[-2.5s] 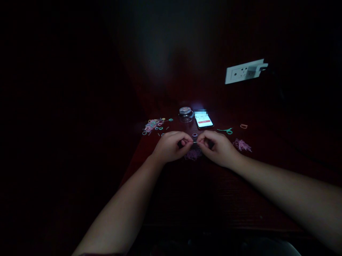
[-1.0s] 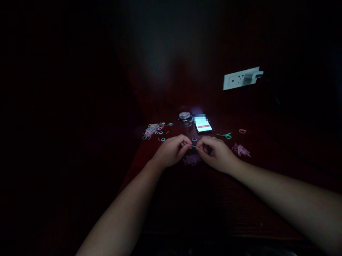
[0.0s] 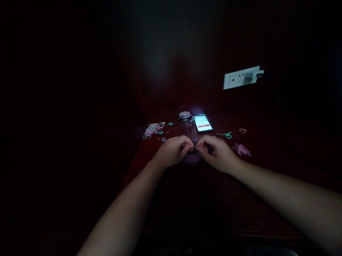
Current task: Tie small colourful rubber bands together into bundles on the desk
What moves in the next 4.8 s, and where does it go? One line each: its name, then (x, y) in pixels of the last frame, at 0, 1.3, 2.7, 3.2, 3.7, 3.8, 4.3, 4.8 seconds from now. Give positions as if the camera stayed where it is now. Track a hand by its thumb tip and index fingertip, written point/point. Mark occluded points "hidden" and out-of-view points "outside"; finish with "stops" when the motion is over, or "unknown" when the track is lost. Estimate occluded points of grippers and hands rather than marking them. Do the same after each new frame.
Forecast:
small yellowish rubber band: (194, 147) (195, 148) (193, 147) (167, 155) (170, 157) (171, 157) hidden hidden
left hand: (191, 147)/(192, 148) (192, 150)/(193, 148) (189, 148)/(189, 149) (166, 156)/(167, 155) (168, 157)/(170, 155) (169, 157)/(171, 156) (165, 155)/(171, 153) (166, 160)/(173, 154)

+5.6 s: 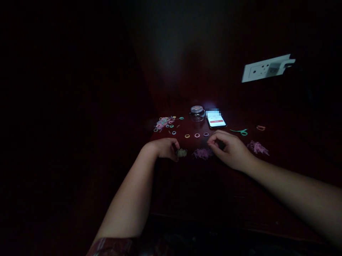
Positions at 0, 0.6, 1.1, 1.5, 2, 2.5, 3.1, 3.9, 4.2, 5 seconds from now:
small yellowish rubber band: (178, 127) (178, 127) (178, 127) (178, 127) (178, 126) (193, 129) (210, 136) stops
left hand: (177, 161)/(178, 151) (177, 159)/(178, 150) (180, 153)/(179, 150) (174, 130)/(175, 130) (184, 132)/(180, 127) (190, 130)/(190, 130) (206, 137)/(205, 135) (204, 138)/(205, 133) (204, 138)/(205, 133) (206, 140)/(207, 135)

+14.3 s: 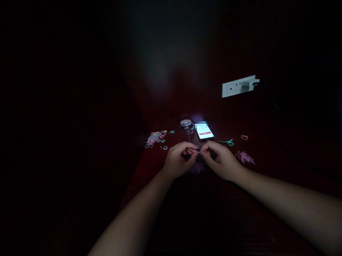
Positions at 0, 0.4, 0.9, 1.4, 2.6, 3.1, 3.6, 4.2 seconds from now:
small yellowish rubber band: (199, 152) (199, 151) (198, 152) (198, 153) (170, 161) hidden hidden hidden
left hand: (196, 154)/(197, 149) (196, 155)/(198, 150) (196, 154)/(196, 153) (196, 154)/(196, 154) (169, 159)/(169, 159) (164, 162)/(166, 161) (163, 150)/(160, 147) (161, 147)/(161, 149)

